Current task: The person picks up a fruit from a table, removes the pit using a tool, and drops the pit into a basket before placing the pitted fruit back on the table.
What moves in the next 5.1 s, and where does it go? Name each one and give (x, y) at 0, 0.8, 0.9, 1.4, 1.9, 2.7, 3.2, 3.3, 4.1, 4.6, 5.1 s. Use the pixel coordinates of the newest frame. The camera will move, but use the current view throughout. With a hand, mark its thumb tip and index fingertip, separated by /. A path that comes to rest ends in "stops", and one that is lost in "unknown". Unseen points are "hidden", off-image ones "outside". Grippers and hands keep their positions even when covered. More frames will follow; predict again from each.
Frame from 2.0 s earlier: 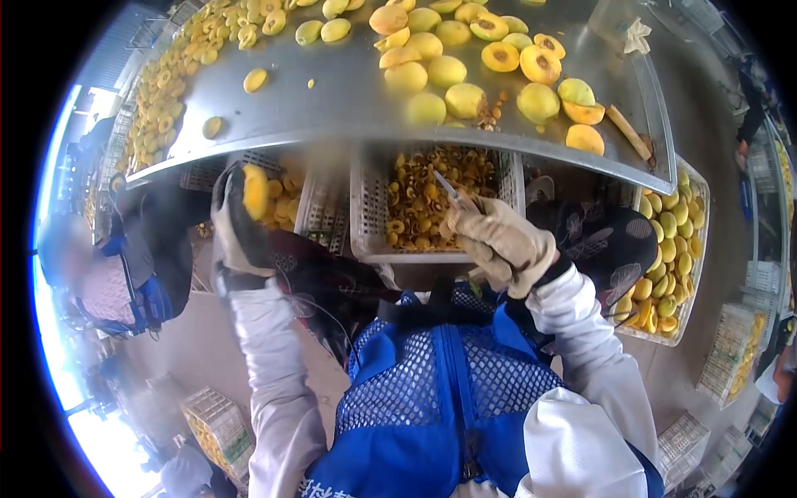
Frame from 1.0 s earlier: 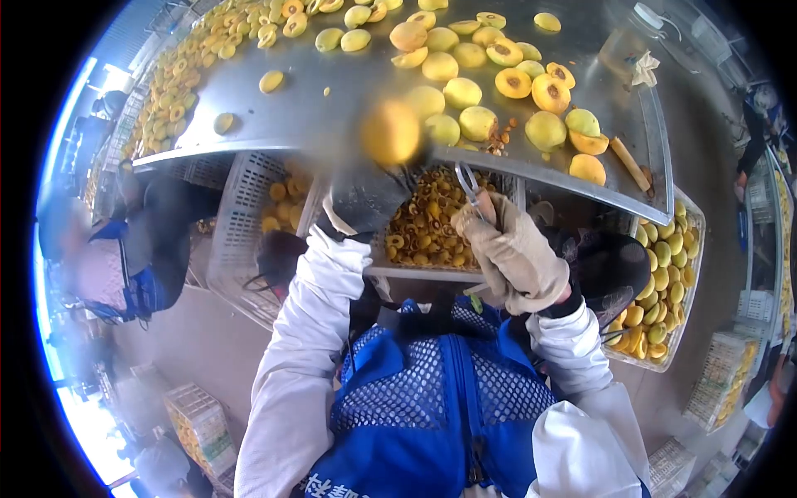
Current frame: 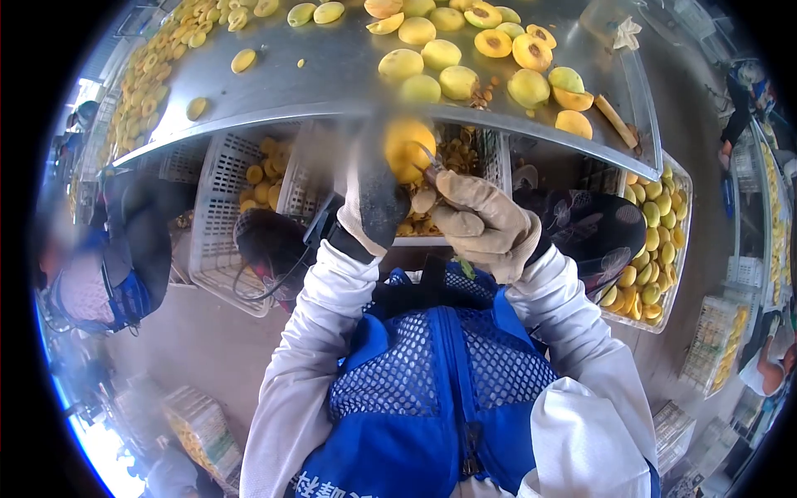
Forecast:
metal pitting tool with wooden handle: (435, 166) (485, 163) (486, 162) (427, 160) (404, 175) (413, 194) (417, 208) (416, 209) (411, 202) (425, 191) (426, 186)
yellow peach half: (401, 66) (402, 63) (400, 68) (379, 137) (388, 156) (395, 174) (405, 185) (404, 185) (397, 181) (403, 186) (398, 188)
left hand: (420, 159)/(395, 105) (421, 58)/(406, 47) (414, 54)/(401, 47) (408, 161)/(361, 99) (409, 176)/(388, 132) (392, 192)/(393, 142) (377, 193)/(395, 159) (378, 193)/(392, 157) (417, 206)/(399, 162) (420, 203)/(408, 158) (416, 203)/(410, 178)
right hand: (441, 177)/(419, 208) (483, 174)/(485, 198) (483, 173)/(483, 193) (425, 176)/(439, 172) (400, 193)/(425, 181) (421, 216)/(427, 193) (427, 237)/(419, 244) (428, 239)/(426, 249) (417, 224)/(421, 236) (438, 208)/(444, 189) (428, 200)/(438, 187)

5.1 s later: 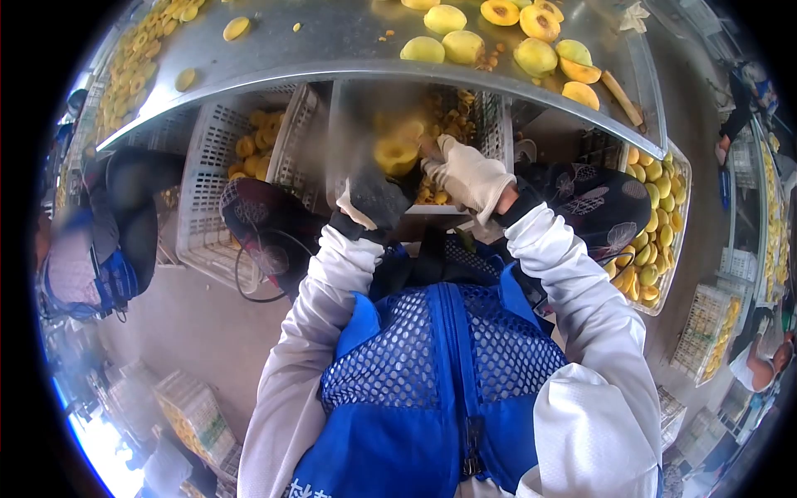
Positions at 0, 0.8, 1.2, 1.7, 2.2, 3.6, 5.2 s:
metal pitting tool with wooden handle: (427, 149) (461, 144) (479, 138) (460, 122) (384, 127) (390, 154) (424, 124)
greenish-yellow peach half: (422, 51) (422, 51) (426, 51) (376, 87) (358, 113) (369, 132) (340, 103)
left hand: (416, 166)/(410, 140) (200, 94)/(184, 84) (444, 46)/(420, 38) (383, 82)/(384, 57) (377, 116)/(358, 85) (385, 132)/(383, 106) (354, 104)/(337, 76)
right hand: (429, 163)/(439, 150) (456, 169)/(469, 160) (478, 163)/(487, 164) (449, 141)/(451, 145) (376, 149)/(407, 148) (392, 182)/(405, 173) (430, 144)/(412, 161)

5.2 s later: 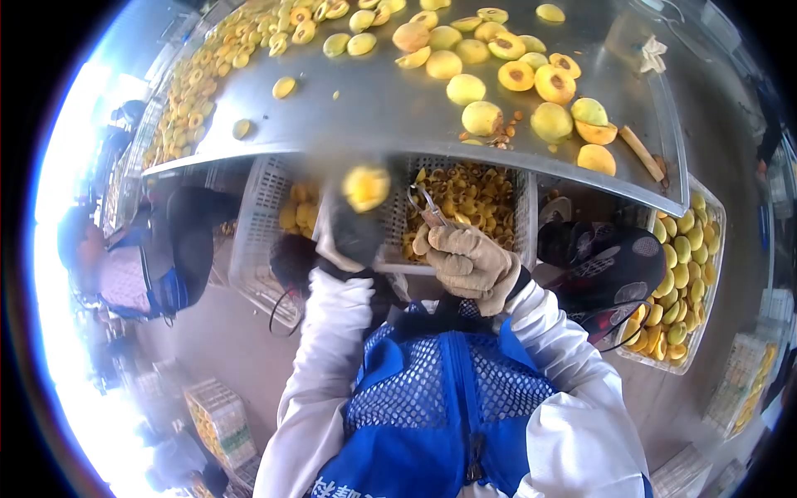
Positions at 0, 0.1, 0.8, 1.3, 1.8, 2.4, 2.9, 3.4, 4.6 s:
metal pitting tool with wooden handle: (430, 212) (442, 207) (503, 225) (447, 208) (424, 206) (442, 223) (446, 237) (447, 226) (444, 212)
greenish-yellow peach half: (365, 187) (320, 187) hidden hidden hidden hidden hidden hidden hidden
yellow peach half with blush: (482, 118) (482, 118) (476, 97) (409, 182) (409, 195) (424, 208) (438, 208) (412, 187) hidden
left hand: (377, 188)/(361, 163) (325, 179)/(317, 161) (475, 113)/(479, 91) (433, 188)/(423, 164) (434, 215)/(409, 163) (432, 222)/(436, 191) (424, 220)/(428, 181) (414, 186)/(435, 166) (279, 106)/(289, 72)
right hand: (434, 231)/(421, 244) (446, 232)/(432, 243) (495, 246)/(493, 256) (447, 225)/(460, 218) (420, 227)/(442, 214) (454, 248)/(464, 225) (451, 260)/(456, 264) (464, 243)/(440, 256) (437, 230)/(438, 233)

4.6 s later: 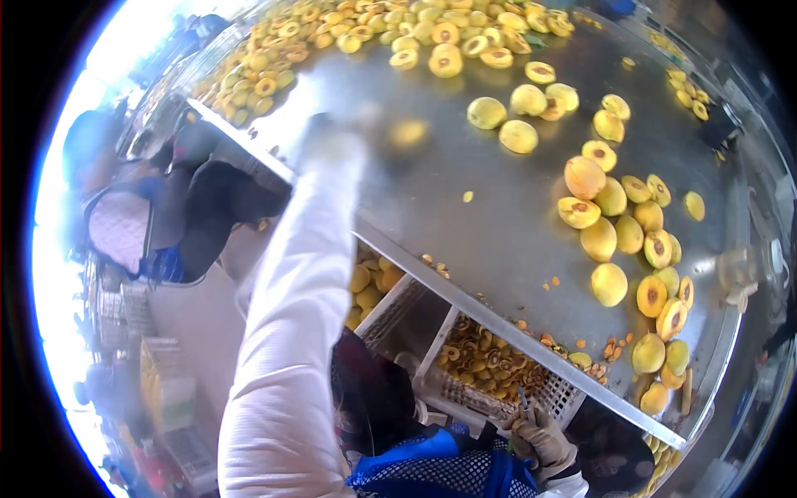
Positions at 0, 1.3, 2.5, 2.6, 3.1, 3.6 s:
metal pitting tool with wooden handle: (524, 406) hidden (485, 459) (484, 461) stops
yellow peach half: hidden (418, 496) (463, 442) (462, 450) (468, 436) (473, 435)
left hand: (380, 144)/(415, 111) outside/(421, 475) (481, 450)/(480, 437) (486, 461)/(487, 444) (491, 457)/(492, 431) (470, 450)/(496, 431)
right hand: (513, 424)/(509, 421) (522, 420)/(509, 422) (472, 478)/(495, 458) (472, 482)/(494, 462) (470, 492)/(478, 469) (481, 489)/(476, 477)

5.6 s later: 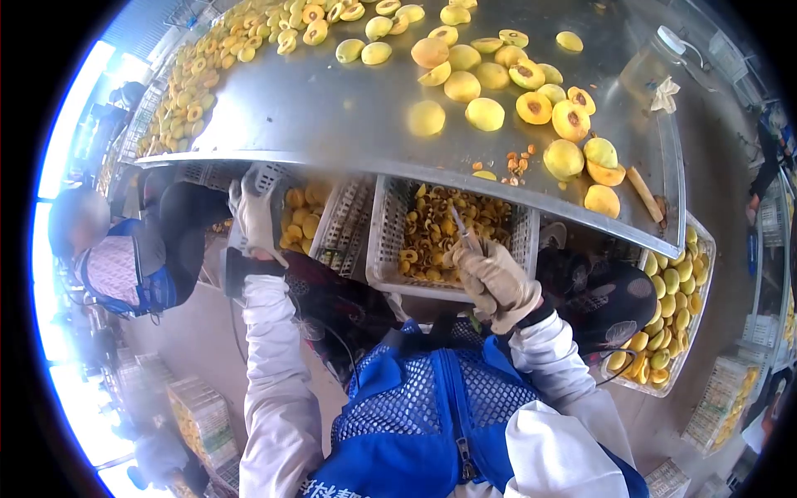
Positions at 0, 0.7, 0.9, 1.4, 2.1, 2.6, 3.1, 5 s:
metal pitting tool with wooden handle: (464, 234) (479, 225) (444, 229) (417, 235) (429, 258) (431, 254) (429, 258) (509, 240)
yellow peach half: (426, 118) (408, 152) (401, 202) (398, 224) (416, 239) (414, 242) (420, 231) hidden
pale yellow peach half: (484, 115) (484, 115) (484, 115) (484, 115) (484, 115) (484, 115) (484, 115) (471, 129)
left hand: (275, 185)/(277, 172) (411, 157)/(411, 137) (413, 217)/(404, 187) (412, 233)/(394, 192) (394, 246)/(413, 207) (409, 236)/(424, 204) (439, 253)/(415, 199) (476, 125)/(492, 105)
right hand: (462, 248)/(454, 257) (467, 237)/(472, 250) (439, 249)/(445, 249) (409, 255)/(436, 254) (429, 287)/(429, 279) (440, 265)/(421, 259) (435, 274)/(431, 288) (497, 255)/(503, 251)

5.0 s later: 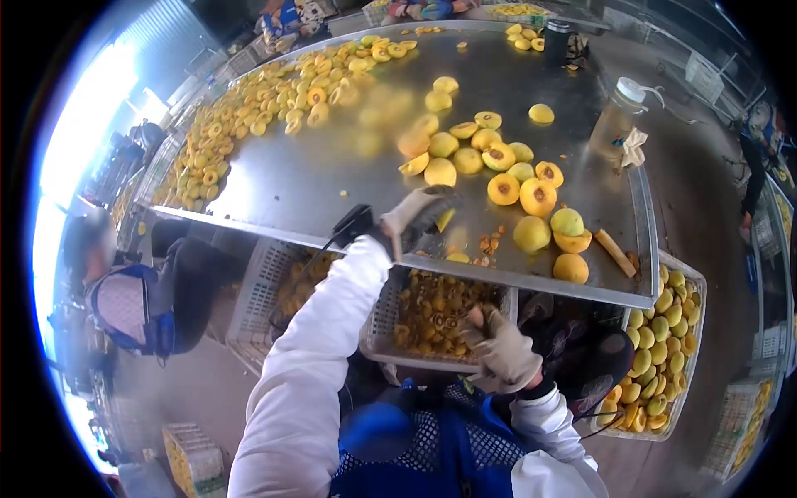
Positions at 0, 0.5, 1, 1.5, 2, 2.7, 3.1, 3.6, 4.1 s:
metal pitting tool with wooden handle: (474, 314) (422, 306) (407, 310) (421, 327) (415, 333) (418, 322) (423, 319) (421, 318) (447, 314)
pale yellow peach half: (441, 218) (382, 289) (389, 298) (403, 314) (401, 318) (402, 306) (394, 299) (399, 307) (391, 308)
left hand: (444, 215)/(459, 194) (409, 299)/(386, 267) (409, 314)/(380, 264) (407, 326)/(412, 291) (403, 323)/(410, 292) (409, 307)/(415, 283) (413, 309)/(389, 272) (418, 314)/(399, 277) (390, 310)/(385, 282)
right hand: (462, 327)/(471, 323) (418, 325)/(435, 316) (401, 328)/(421, 323) (428, 345)/(437, 325) (430, 347)/(429, 366) (437, 334)/(422, 345) (426, 335)/(422, 345) (435, 337)/(436, 321) (459, 327)/(457, 304)

